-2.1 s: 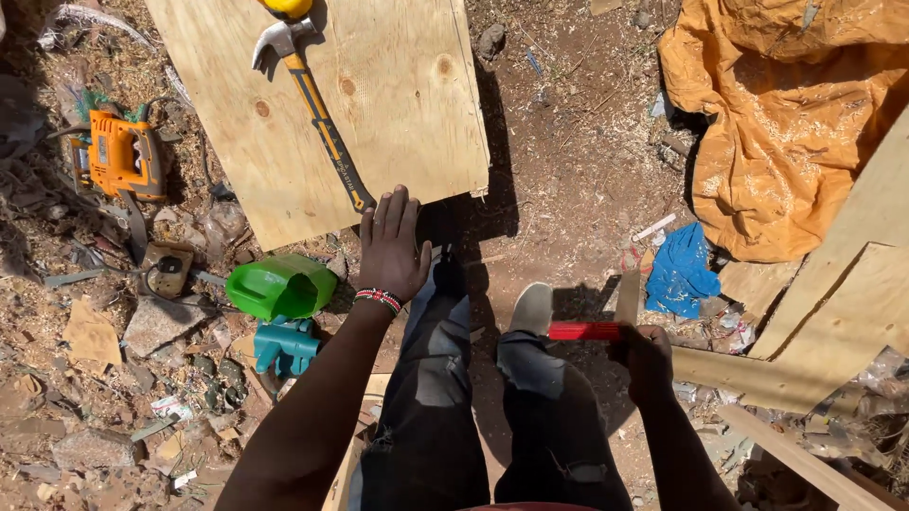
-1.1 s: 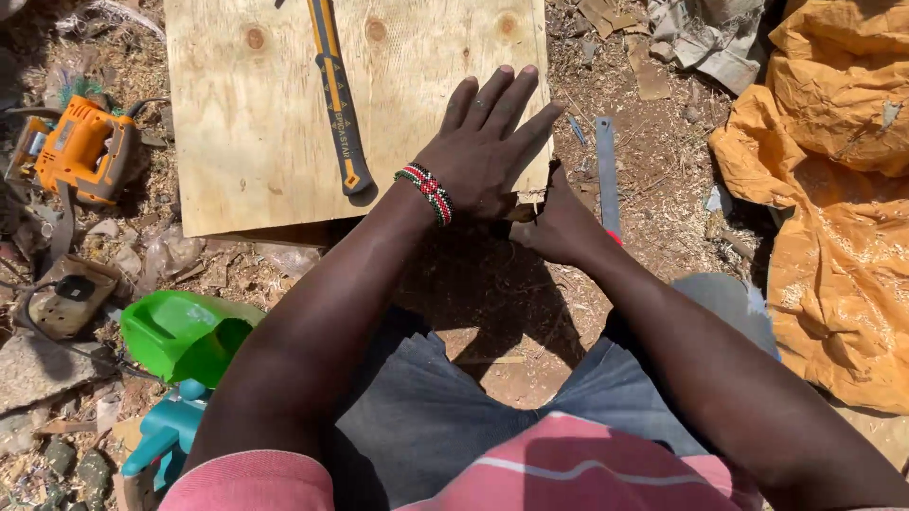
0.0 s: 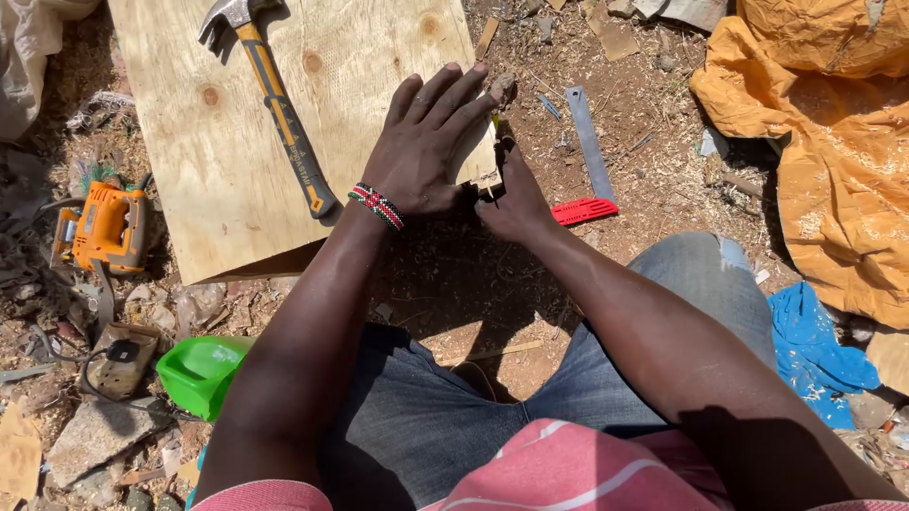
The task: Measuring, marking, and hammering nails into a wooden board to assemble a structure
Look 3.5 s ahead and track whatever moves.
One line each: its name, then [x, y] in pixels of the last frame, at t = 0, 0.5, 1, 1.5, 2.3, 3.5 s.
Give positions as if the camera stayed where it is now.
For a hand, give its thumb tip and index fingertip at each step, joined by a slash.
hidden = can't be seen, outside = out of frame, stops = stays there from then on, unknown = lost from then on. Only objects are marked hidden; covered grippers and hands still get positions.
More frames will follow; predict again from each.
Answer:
yellow pencil: [496, 125] [497, 123] [498, 123] [499, 120] [503, 130] [372, 31]
left hand: [461, 190]/[495, 93] [478, 193]/[495, 93] [496, 192]/[496, 92] [497, 206]/[497, 87] [510, 202]/[476, 87] [505, 208]/[457, 107]
right hand: [479, 196]/[475, 156] [476, 195]/[475, 152] [476, 193]/[476, 153] [476, 189]/[472, 140] [480, 200]/[482, 136] [398, 54]/[377, 31]

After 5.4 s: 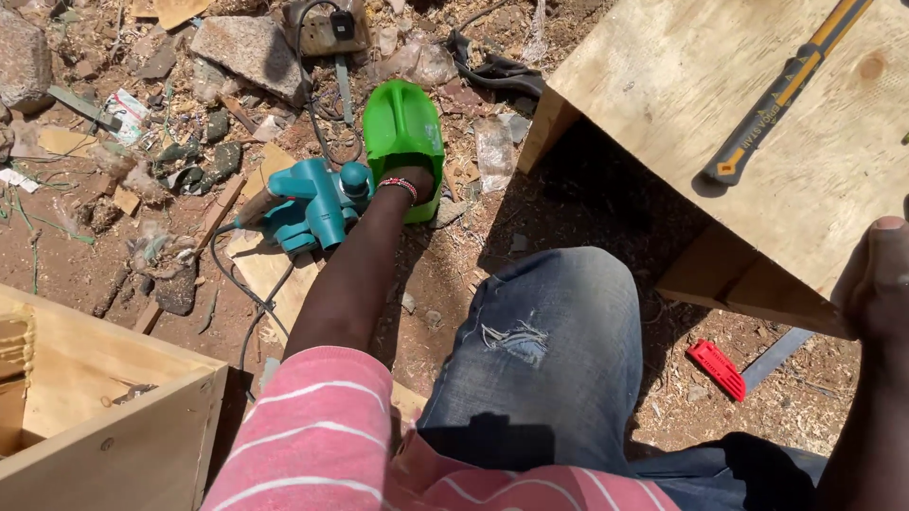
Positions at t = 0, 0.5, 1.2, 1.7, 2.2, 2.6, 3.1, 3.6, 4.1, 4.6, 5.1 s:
claw hammer with yellow and black handle: [802, 64] [802, 64] [802, 64] [802, 64] [802, 64] [840, 69] outside outside outside [863, 361] [818, 321]
left hand: [437, 175]/[434, 178] [624, 129]/[617, 132] [513, 213]/[508, 212] unknown
right hand: [894, 221]/[874, 289] [897, 194]/outside [905, 220]/outside [902, 232]/outside [774, 135]/[817, 161] [799, 130]/[809, 155] outside outside outside [822, 347]/[852, 344] [776, 324]/[852, 330]

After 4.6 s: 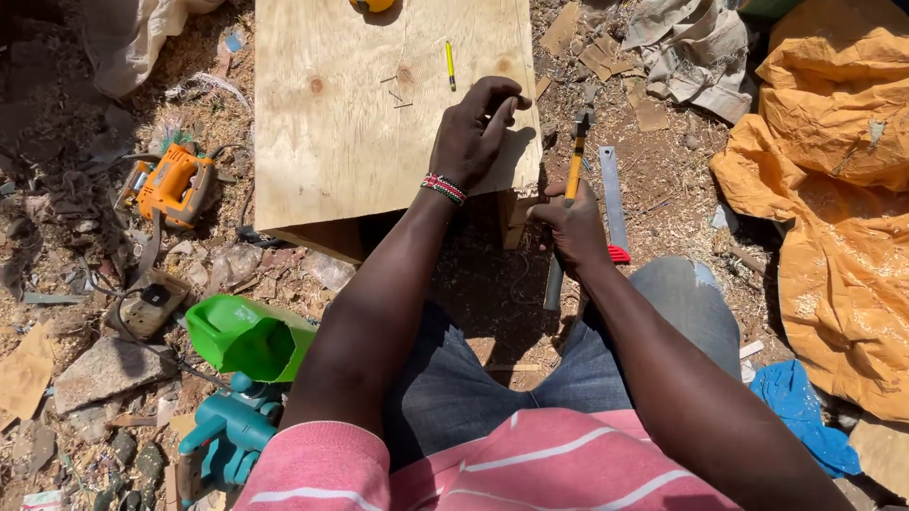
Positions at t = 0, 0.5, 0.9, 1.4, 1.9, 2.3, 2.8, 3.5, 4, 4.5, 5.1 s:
claw hammer with yellow and black handle: [571, 192] [547, 190] [544, 190] [546, 185] [547, 182] [547, 183] [544, 188] [611, 188] [583, 166] [604, 146] [595, 152]
small steel nail: [523, 99] hidden hidden hidden hidden [543, 144] [531, 140] [534, 145] stops
left hand: [513, 102]/[518, 93] [546, 151]/[553, 137] [544, 160]/[550, 141] [546, 151]/[551, 143] [541, 149]/[545, 145] [536, 136]/[548, 134] [527, 134]/[538, 129] [525, 137]/[540, 136] [531, 141]/[539, 139] stops
right hand: [532, 210]/[549, 192] [520, 217]/[557, 180] [520, 205]/[548, 187] [531, 204]/[549, 190] [528, 208]/[550, 186] [510, 202]/[547, 184] [511, 210]/[548, 186] [583, 184]/[591, 176] [590, 199]/[578, 142] [612, 182]/[599, 122] [605, 194]/[591, 133]

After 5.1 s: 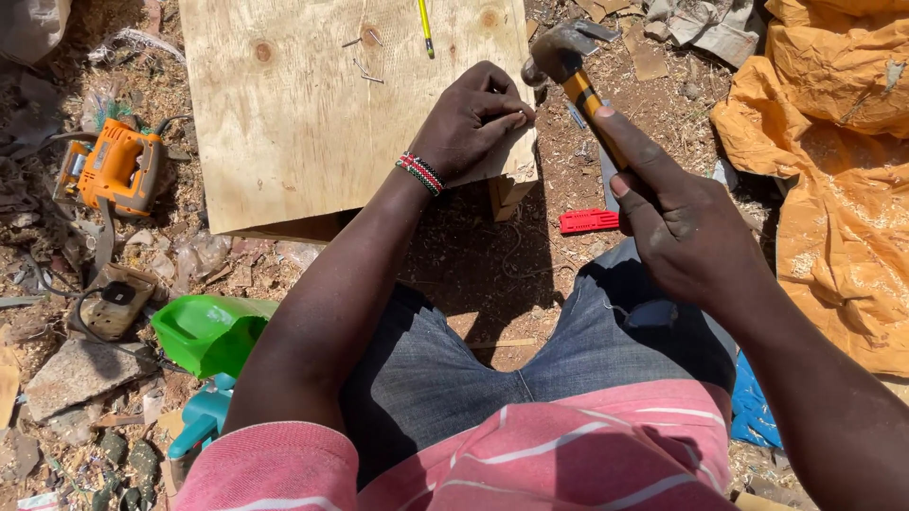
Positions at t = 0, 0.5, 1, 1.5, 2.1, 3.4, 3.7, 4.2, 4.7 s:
claw hammer with yellow and black handle: [604, 131] [591, 139] [583, 169] [556, 170] [544, 163] [539, 164] [543, 162] [546, 154] [543, 153]
left hand: [523, 115]/[534, 114] [524, 118]/[531, 119] [496, 196]/[540, 108] [511, 172]/[522, 168] [520, 183]/[538, 162] [515, 183]/[549, 155] [517, 182]/[548, 156] [513, 181]/[553, 152] [516, 183]/[549, 165]
right hand: [619, 188]/[604, 114] [611, 196]/[595, 128] [551, 197]/[561, 181] [540, 212]/[550, 194] [559, 172]/[533, 183] [553, 173]/[524, 181] [553, 170]/[533, 183] [542, 177]/[525, 182] [524, 189]/[514, 191]

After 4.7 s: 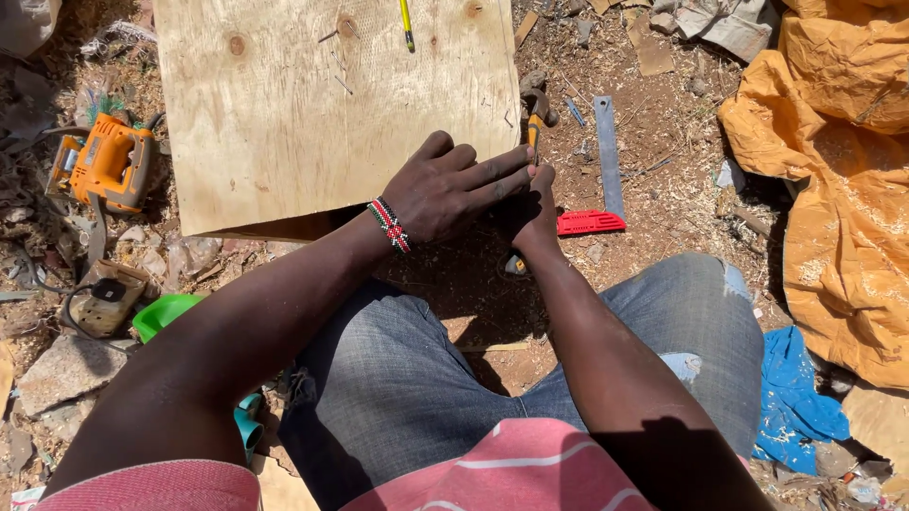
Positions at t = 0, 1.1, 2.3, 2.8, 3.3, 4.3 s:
claw hammer with yellow and black handle: [533, 153] [530, 174] [532, 204] [537, 204] [547, 210] [642, 103]
right hand: [512, 191]/[503, 193] [492, 211]/[490, 205] [512, 184]/[510, 190] [517, 178]/[513, 188] [536, 179]/[532, 191] [624, 148]/[655, 135]

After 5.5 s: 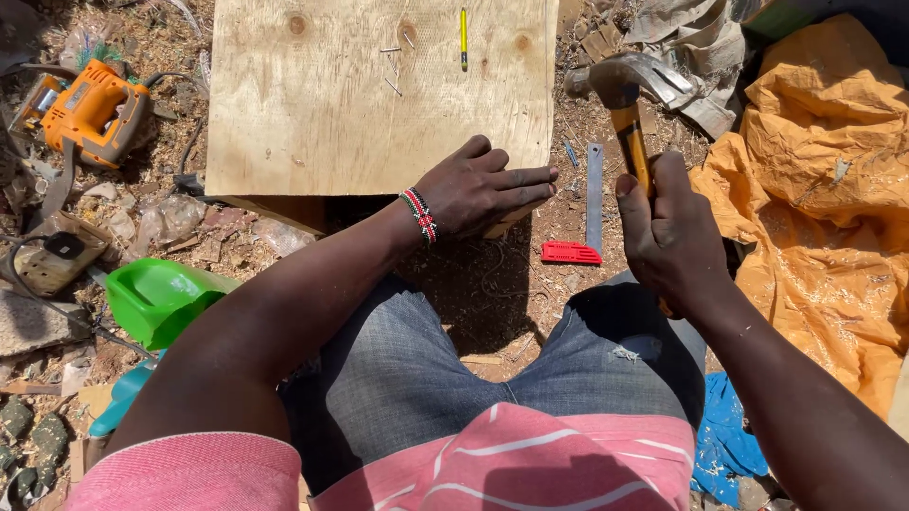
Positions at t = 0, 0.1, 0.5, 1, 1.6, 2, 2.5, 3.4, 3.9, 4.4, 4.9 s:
claw hammer with yellow and black handle: [636, 163] [605, 191] [617, 169] [653, 240] [653, 262] [661, 260] [645, 256] [628, 184] [612, 66] [619, 60] [649, 51]
small steel nail: [393, 87] [393, 87] [393, 87] [393, 87] hidden hidden hidden [536, 41] [539, 41] stops
left hand: [524, 201]/[554, 185] [526, 204]/[553, 188] [525, 203]/[554, 188] [524, 202]/[558, 189] [406, 103]/[411, 60] [381, 90]/[386, 85] [447, 80]/[450, 70] [531, 39]/[533, 46] [536, 41]/[538, 47] stops
right hand: [626, 181]/[639, 184] [595, 203]/[612, 205] [609, 179]/[629, 191] [641, 225]/[636, 233] [640, 242]/[648, 245] [645, 246]/[657, 252] [630, 243]/[638, 241] [614, 232]/[613, 224] [621, 127]/[620, 53] [633, 140]/[624, 53] [641, 116]/[655, 36]

